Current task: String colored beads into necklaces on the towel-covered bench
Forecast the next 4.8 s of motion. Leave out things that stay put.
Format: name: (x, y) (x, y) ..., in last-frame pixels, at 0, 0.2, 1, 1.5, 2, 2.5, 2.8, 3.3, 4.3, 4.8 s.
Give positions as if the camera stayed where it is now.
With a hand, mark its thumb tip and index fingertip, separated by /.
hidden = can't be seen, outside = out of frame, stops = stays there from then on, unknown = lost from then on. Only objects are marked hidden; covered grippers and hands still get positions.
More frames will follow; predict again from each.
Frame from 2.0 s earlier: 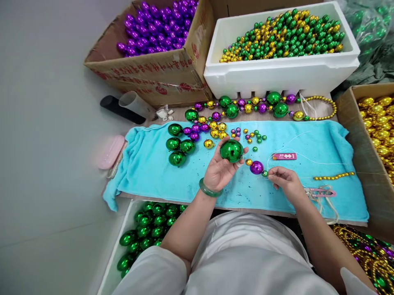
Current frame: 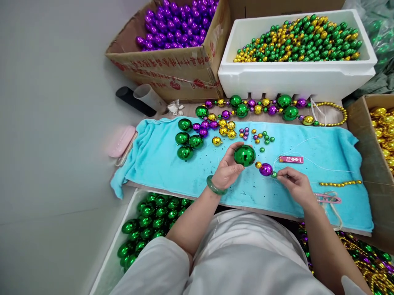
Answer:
large green bead: (244, 156) (244, 156) (244, 162) (240, 163) hidden hidden hidden (255, 159) (257, 163) (257, 163)
string with purple, gold and green beads: (266, 170) (266, 170) (265, 167) (259, 166) (274, 155) stops
long beading needle: (278, 175) (276, 177) (271, 175) (226, 158) (217, 162) (213, 155) (212, 142) (202, 148) (257, 159) (257, 160)
small purple bead: hidden hidden hidden hidden hidden hidden hidden hidden (245, 136) (236, 139)
left hand: (245, 167)/(242, 145) (246, 168)/(243, 145) (237, 159)/(242, 147) (224, 155)/(225, 155) (204, 160)/(206, 159) (206, 157)/(206, 150) (242, 166)/(242, 159) (244, 164)/(252, 156) (245, 138)/(248, 135) (234, 140)/(236, 134)
right hand: (278, 177)/(278, 179) (275, 178)/(276, 180) (273, 175)/(274, 171) (280, 171)/(278, 165) (231, 169)/(227, 164) (240, 162)/(234, 159) (236, 161)/(230, 157) (233, 169)/(226, 166) (270, 181)/(265, 179) (272, 180)/(268, 179)

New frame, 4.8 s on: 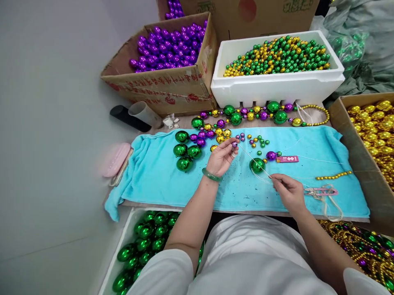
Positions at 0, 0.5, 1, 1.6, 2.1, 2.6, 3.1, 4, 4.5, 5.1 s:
long beading needle: (257, 162) (255, 166) (254, 167) (253, 165) (252, 167) (254, 160) (248, 167) (249, 166) (251, 168) (255, 168)
small purple bead: (235, 145) (231, 147) (230, 149) (229, 150) (233, 154) (267, 173) (262, 176) (261, 176) (263, 176) (265, 175)
medium gold bead: (214, 148) (214, 148) (214, 148) (214, 148) (214, 148) (217, 151) (221, 150) (230, 154) (234, 154) (239, 156)
left hand: (233, 146)/(234, 140) (231, 148)/(232, 139) (227, 148)/(230, 139) (228, 151)/(228, 140) (232, 157)/(232, 144) (220, 153)/(217, 145) (223, 153)/(221, 144) (229, 156)/(225, 145) (233, 158)/(231, 143) (240, 163)/(235, 145)

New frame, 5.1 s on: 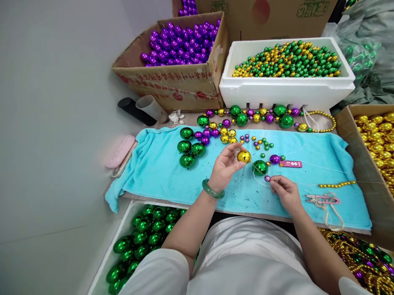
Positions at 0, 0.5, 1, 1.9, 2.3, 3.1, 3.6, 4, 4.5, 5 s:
long beading needle: (257, 170) (250, 155) (275, 180) (251, 159) (253, 151) (263, 154) (264, 142) (259, 149) (245, 155) (243, 160)
small purple bead: (267, 178) (267, 175) (272, 177) (270, 178) (269, 173) (273, 168) (276, 154) (271, 161) (266, 172) (266, 176)
medium gold bead: (244, 157) (257, 163) (265, 169) (260, 169) (261, 165) (266, 159) (269, 146) (262, 154) (256, 164) (256, 169)
small green bead: (263, 156) (263, 156) (264, 153) (237, 144) (257, 157) (261, 152) (262, 140) (257, 148) (248, 157) (248, 163)
medium purple bead: hidden hidden hidden hidden hidden (205, 140) (205, 139) (207, 138) (223, 145) (223, 148)
left hand: (244, 164)/(241, 146) (247, 154)/(251, 145) (263, 156)/(268, 154) (236, 147)/(237, 141) (244, 153)/(245, 150) (207, 140)/(207, 139) (207, 140)/(208, 138) (209, 143)/(207, 139) (218, 143)/(222, 138) (218, 147)/(224, 143)
right hand: (271, 182)/(270, 183) (270, 179)/(269, 181) (276, 182)/(274, 183) (274, 182)/(272, 183) (271, 177)/(270, 179) (276, 173)/(275, 174) (280, 158)/(279, 159) (274, 165)/(273, 165) (270, 175)/(268, 176) (272, 179)/(269, 181)

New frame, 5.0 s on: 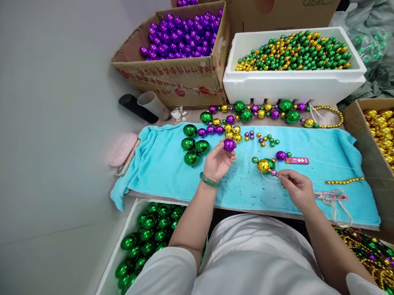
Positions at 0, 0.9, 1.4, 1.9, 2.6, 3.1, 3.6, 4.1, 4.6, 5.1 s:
long beading needle: (249, 157) (255, 163) (254, 165) (251, 168) (246, 170) (234, 166) (219, 149) (219, 144) (304, 101) (347, 129)
small purple bead: (273, 173) (270, 174) (269, 173) (264, 175) (259, 179) (252, 179) (252, 171) (252, 163) (252, 156) (252, 156)
medium gold bead: (263, 166) (261, 167) (261, 167) (258, 169) (253, 172) (246, 171) (245, 166) (244, 162) (244, 151) (244, 151)
small green bead: (255, 160) (253, 162) (253, 163) (251, 165) (247, 167) (239, 165) hidden hidden hidden (237, 149)
medium purple bead: (230, 145) (236, 153) (224, 159) (218, 165) (213, 169) (217, 165) (229, 169) (227, 162) (231, 149) (228, 149)
left hand: (224, 144)/(230, 140) (237, 157)/(239, 144) (237, 161)/(238, 147) (233, 165)/(235, 151) (226, 166)/(231, 152) (221, 154)/(227, 152) (208, 144)/(216, 143) (204, 141)/(205, 127) (239, 155)/(239, 143) (227, 147)/(233, 134)
right hand: (279, 176)/(276, 178) (274, 177)/(272, 179) (270, 177)/(270, 178) (266, 179)/(265, 180) (258, 184)/(259, 185) (250, 182)/(250, 171) (236, 164)/(232, 158) (231, 153)/(231, 154) (290, 132)/(286, 131) (333, 155)/(332, 147)

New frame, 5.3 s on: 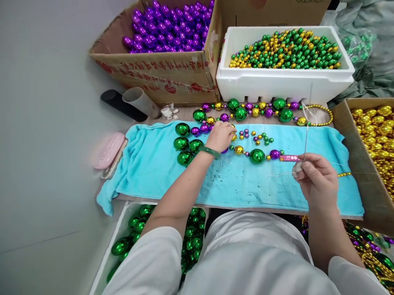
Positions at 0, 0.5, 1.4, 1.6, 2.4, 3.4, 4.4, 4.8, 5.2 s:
long beading needle: (308, 125) (291, 143) (253, 167) (252, 167) (251, 168) (247, 164) (250, 167) stops
small gold bead: hidden (232, 129) (229, 148) (228, 149) (241, 161) (264, 175) (261, 174) (260, 175) (261, 177)
large green bead: (196, 147) (196, 147) (196, 147) (196, 147) (196, 147) (214, 146) (232, 154) (233, 158) (232, 160)
left hand: (234, 136)/(238, 135) (240, 131)/(241, 127) (227, 148)/(232, 143) (225, 147)/(231, 144) (238, 157)/(244, 157) (208, 142)/(217, 140) (229, 159)/(232, 143) (229, 163)/(232, 144) (231, 166)/(235, 147)
right hand: (306, 163)/(303, 158) (300, 175)/(296, 170) (271, 185)/(267, 184) (271, 185)/(267, 184) (268, 181)/(264, 181) (270, 181)/(267, 180) (266, 179)/(262, 180) stops

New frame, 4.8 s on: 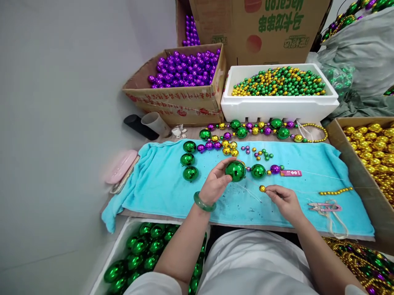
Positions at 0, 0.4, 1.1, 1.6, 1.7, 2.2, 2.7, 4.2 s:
long beading needle: (252, 182) (252, 183) (250, 189) (231, 169) (231, 168) (243, 145) (266, 101) hidden
small gold bead: (262, 188) (263, 191) (256, 192) hidden hidden hidden hidden (227, 160)
large green bead: (235, 171) (235, 173) (244, 185) (251, 189) (252, 188) (254, 185) (241, 172) (222, 148)
left hand: (232, 175)/(235, 159) (233, 178)/(237, 161) (237, 175)/(243, 175) (239, 172)/(245, 172) (237, 170)/(244, 170) (264, 197)/(265, 185) (249, 184)/(244, 161) (229, 145)/(230, 137)
right hand: (266, 192)/(264, 193) (266, 195)/(264, 195) (258, 195)/(258, 194) (253, 189)/(249, 186) (253, 189)/(251, 190) (296, 186)/(293, 183) (261, 144)/(264, 147) unknown

